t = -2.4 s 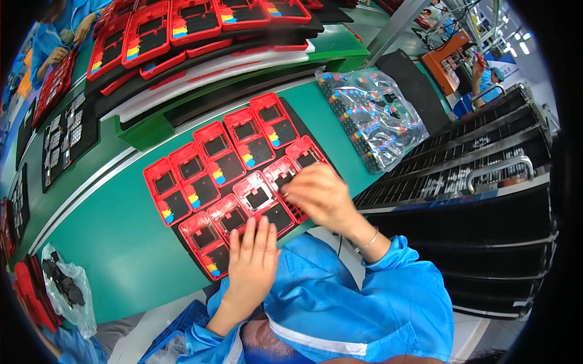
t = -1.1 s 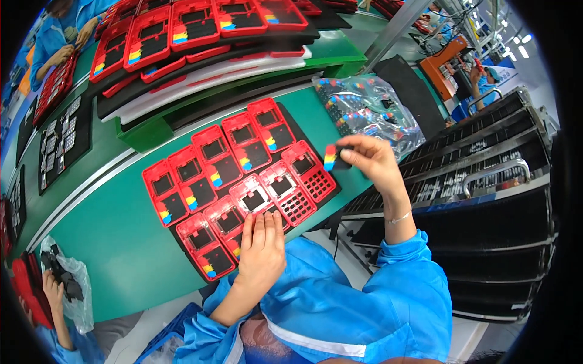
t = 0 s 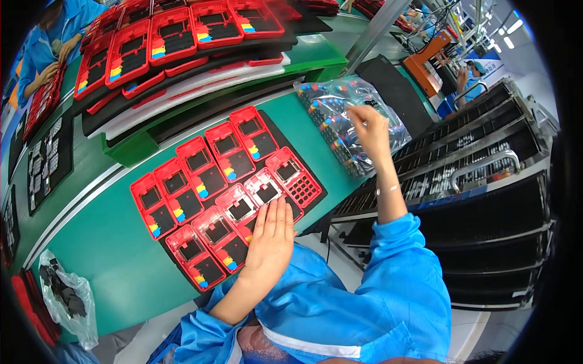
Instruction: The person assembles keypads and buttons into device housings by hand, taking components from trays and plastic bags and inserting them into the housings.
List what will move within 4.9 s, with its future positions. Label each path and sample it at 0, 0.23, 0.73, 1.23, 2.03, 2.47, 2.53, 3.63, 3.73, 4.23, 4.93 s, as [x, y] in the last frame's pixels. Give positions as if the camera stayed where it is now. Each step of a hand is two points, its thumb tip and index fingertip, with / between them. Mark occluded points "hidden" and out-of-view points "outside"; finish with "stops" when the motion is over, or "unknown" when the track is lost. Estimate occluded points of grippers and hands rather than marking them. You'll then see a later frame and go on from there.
black keypad with colored buttons: hidden hidden [361, 100] [307, 191] [318, 183] stops
left hand: [292, 233]/[286, 207] [294, 232]/[288, 205] [300, 231]/[291, 203] [298, 228]/[291, 201] [294, 230]/[288, 203] [295, 229]/[289, 201] [295, 229]/[289, 201] [301, 226]/[295, 199] [301, 226]/[294, 199] [305, 226]/[297, 198] [262, 198]/[251, 171]
right hand: [346, 122]/[344, 116] [356, 103]/[358, 97] [357, 100]/[359, 91] [314, 187]/[307, 177] [304, 208]/[302, 189] [302, 207]/[299, 187] [303, 207]/[299, 187] [312, 211]/[309, 187] [313, 211]/[308, 187] [308, 202]/[305, 180] [272, 156]/[269, 139]

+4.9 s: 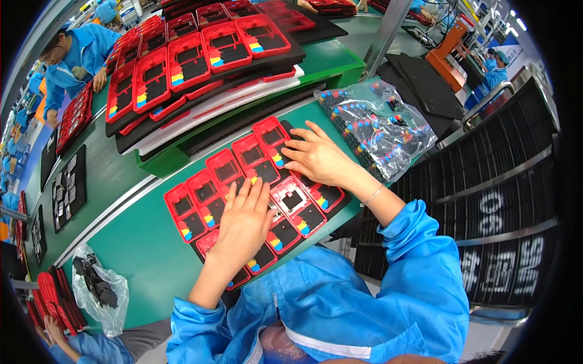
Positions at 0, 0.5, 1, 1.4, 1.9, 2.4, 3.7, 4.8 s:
left hand: [274, 211]/[266, 185] [261, 202]/[256, 181] [265, 201]/[261, 177] [267, 195]/[260, 173] [264, 189]/[260, 172] [245, 185]/[239, 170] [274, 186]/[255, 164] [236, 221]/[213, 199]
right hand: [288, 169]/[287, 150] [284, 169]/[285, 154] [282, 152]/[286, 150] [282, 148]/[288, 146] [282, 144]/[288, 142] [258, 168]/[262, 164] [285, 166]/[274, 153] [242, 208]/[227, 193]

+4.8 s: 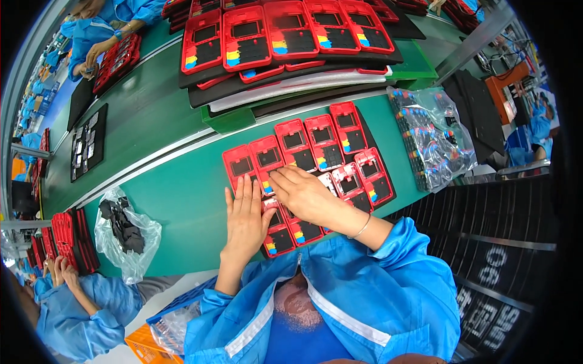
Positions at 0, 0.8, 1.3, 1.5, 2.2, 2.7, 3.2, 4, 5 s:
left hand: [271, 208]/[254, 182] [284, 257]/[277, 237] [284, 250]/[281, 233] [293, 248]/[283, 229] [311, 237]/[309, 216] [293, 246]/[291, 228] [287, 247]/[275, 228] [285, 246]/[273, 228] [279, 245]/[272, 230]
right hand: [282, 198]/[272, 179] [345, 231]/[353, 206] [341, 230]/[345, 205] [327, 239]/[328, 217] [322, 239]/[324, 215] [347, 222]/[349, 203] [331, 236]/[333, 219] [333, 242]/[335, 228] [362, 214]/[371, 193]

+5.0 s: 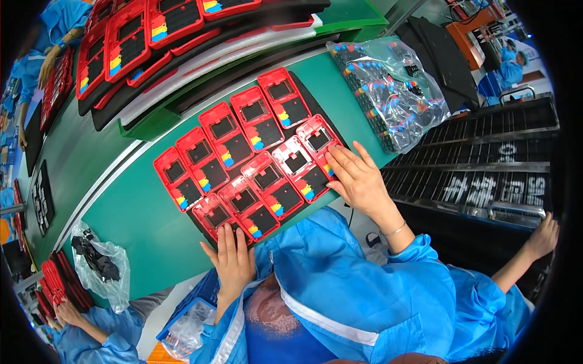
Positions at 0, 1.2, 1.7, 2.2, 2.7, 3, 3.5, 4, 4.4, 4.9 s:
left hand: [251, 248]/[237, 231] [220, 230]/[202, 207] [219, 200]/[196, 180] [221, 204]/[196, 182] [214, 213]/[198, 191] [209, 218]/[195, 196] [207, 226]/[190, 205] [238, 244]/[192, 223] [228, 243]/[188, 225] [212, 227]/[180, 207]
right hand: [328, 184]/[328, 156] [243, 229]/[227, 196] [223, 210]/[209, 176] [244, 167]/[247, 134] [254, 165]/[260, 132] [270, 145]/[270, 116] [290, 134]/[287, 107] [323, 163]/[336, 121] [315, 178]/[329, 126] [316, 165]/[331, 122]

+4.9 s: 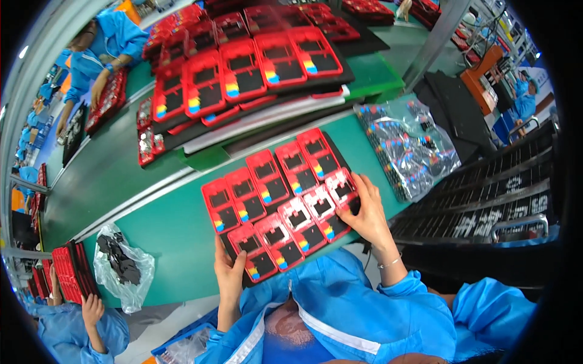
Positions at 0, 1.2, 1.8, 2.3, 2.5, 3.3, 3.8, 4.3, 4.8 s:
black foam tray of red phone housings: [283, 203] [340, 83] [242, 46] stops
black keypad with colored buttons: [334, 227] [420, 167] [294, 63] stops
black keypad with colored buttons: [353, 207] [458, 153] [331, 53] stops
bunch of black keypads with colored buttons: hidden hidden hidden [426, 137] [426, 137] [430, 145] [432, 149] [445, 132] [289, 180]
left hand: [243, 254]/[215, 232] [214, 131]/[204, 78] [140, 96]/[152, 87] [175, 198]/[168, 183] [210, 192]/[205, 178] [230, 189]/[222, 174] [250, 192]/[240, 175] [253, 193]/[248, 178] [268, 193]/[280, 178]
right hand: [341, 210]/[356, 174] [470, 92]/[454, 80] [360, 25]/[343, 32] [430, 147]/[424, 143] [423, 153]/[419, 148] [429, 168]/[433, 161] [440, 159]/[441, 147] [448, 144]/[456, 126] [310, 202]/[301, 166]

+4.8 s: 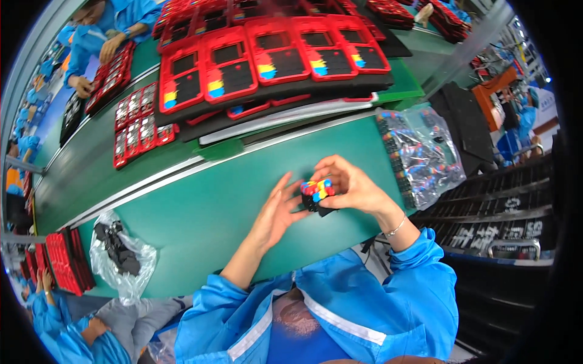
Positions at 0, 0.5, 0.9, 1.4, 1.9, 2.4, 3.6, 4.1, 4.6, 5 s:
bunch of black keypads with colored buttons: [318, 195] [253, 193] [240, 198] [252, 207] [260, 205] [274, 170] [276, 159] stops
left hand: [280, 190]/[291, 174] [250, 188]/[260, 174] [238, 181]/[236, 161] [260, 173]/[249, 152] [262, 175]/[253, 155] [264, 150]/[268, 142] [250, 155]/[266, 148] stops
right hand: [323, 205]/[316, 167] [265, 202]/[256, 173] [274, 188]/[259, 171] [275, 194]/[256, 175] [269, 201]/[254, 179] [267, 175]/[257, 149] [275, 177]/[262, 156] stops

